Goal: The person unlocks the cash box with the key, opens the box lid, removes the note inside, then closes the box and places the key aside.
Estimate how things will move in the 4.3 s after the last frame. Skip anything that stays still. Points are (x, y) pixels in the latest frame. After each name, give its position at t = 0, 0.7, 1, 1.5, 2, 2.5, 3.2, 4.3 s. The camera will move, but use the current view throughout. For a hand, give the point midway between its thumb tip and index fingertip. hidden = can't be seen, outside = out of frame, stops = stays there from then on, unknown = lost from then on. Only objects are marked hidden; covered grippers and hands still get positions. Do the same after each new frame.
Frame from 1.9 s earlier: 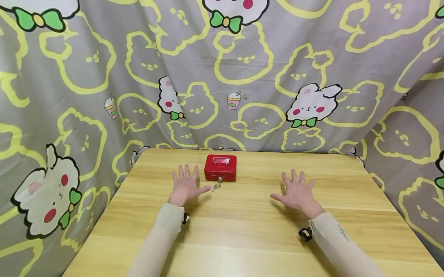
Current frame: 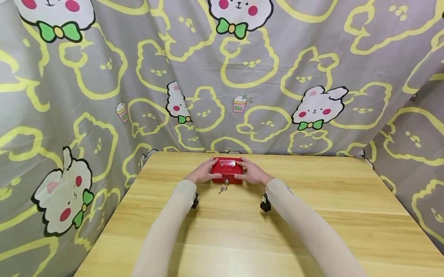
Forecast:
red metal cash box: (228, 170) (230, 172) (232, 174) (241, 179) (247, 182) (249, 186) (251, 190) (251, 192)
small silver keys on a ring: (225, 185) (227, 188) (230, 191) (238, 195) (245, 200) (248, 204) (249, 208) (249, 211)
left hand: (220, 167) (222, 169) (225, 171) (233, 176) (239, 180) (241, 184) (242, 189) (243, 190)

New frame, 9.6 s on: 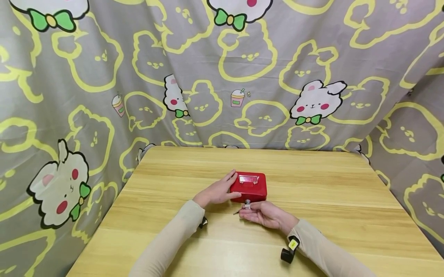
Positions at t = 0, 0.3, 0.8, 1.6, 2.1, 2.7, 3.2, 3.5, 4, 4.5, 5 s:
right hand: (247, 208) (247, 209) (248, 209) (267, 202) (271, 189) (263, 188) (262, 187) (263, 187) (263, 187) (262, 185) (262, 181)

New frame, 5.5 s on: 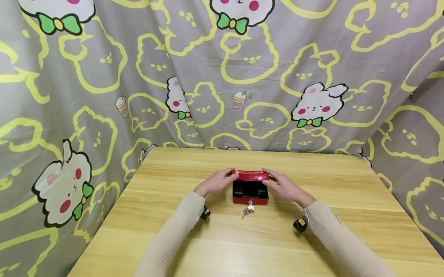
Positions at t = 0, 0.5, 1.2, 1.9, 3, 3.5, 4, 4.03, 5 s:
left hand: (238, 171) (235, 168) (235, 160) (234, 157) (238, 179) (240, 189) stops
right hand: (263, 175) (264, 169) (266, 162) (265, 161) (268, 168) (258, 186) (253, 191) (253, 191) (248, 191)

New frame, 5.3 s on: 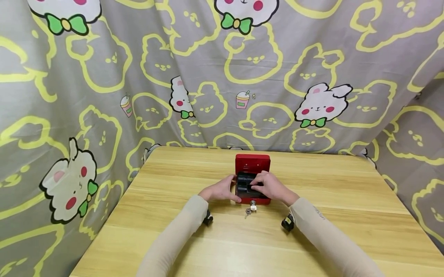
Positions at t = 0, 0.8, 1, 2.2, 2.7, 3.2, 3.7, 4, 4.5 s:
black plastic coin tray: (250, 185) (281, 186) (288, 185) (280, 169) stops
right hand: (251, 189) (283, 191) (290, 190) (283, 173) (283, 172) (272, 178) (259, 186) stops

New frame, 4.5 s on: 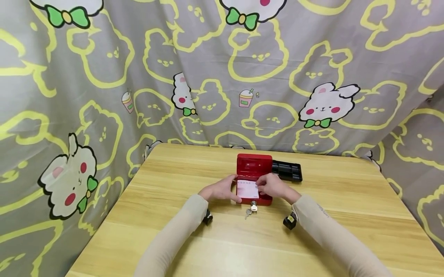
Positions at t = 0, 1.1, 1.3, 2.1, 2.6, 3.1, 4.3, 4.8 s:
pale pink paper note: (248, 189) (247, 187) (247, 187) (256, 178) (271, 177) (290, 182) (282, 190) (283, 192)
right hand: (258, 189) (255, 186) (253, 188) (263, 179) (279, 178) (299, 182) (290, 191) (297, 185)

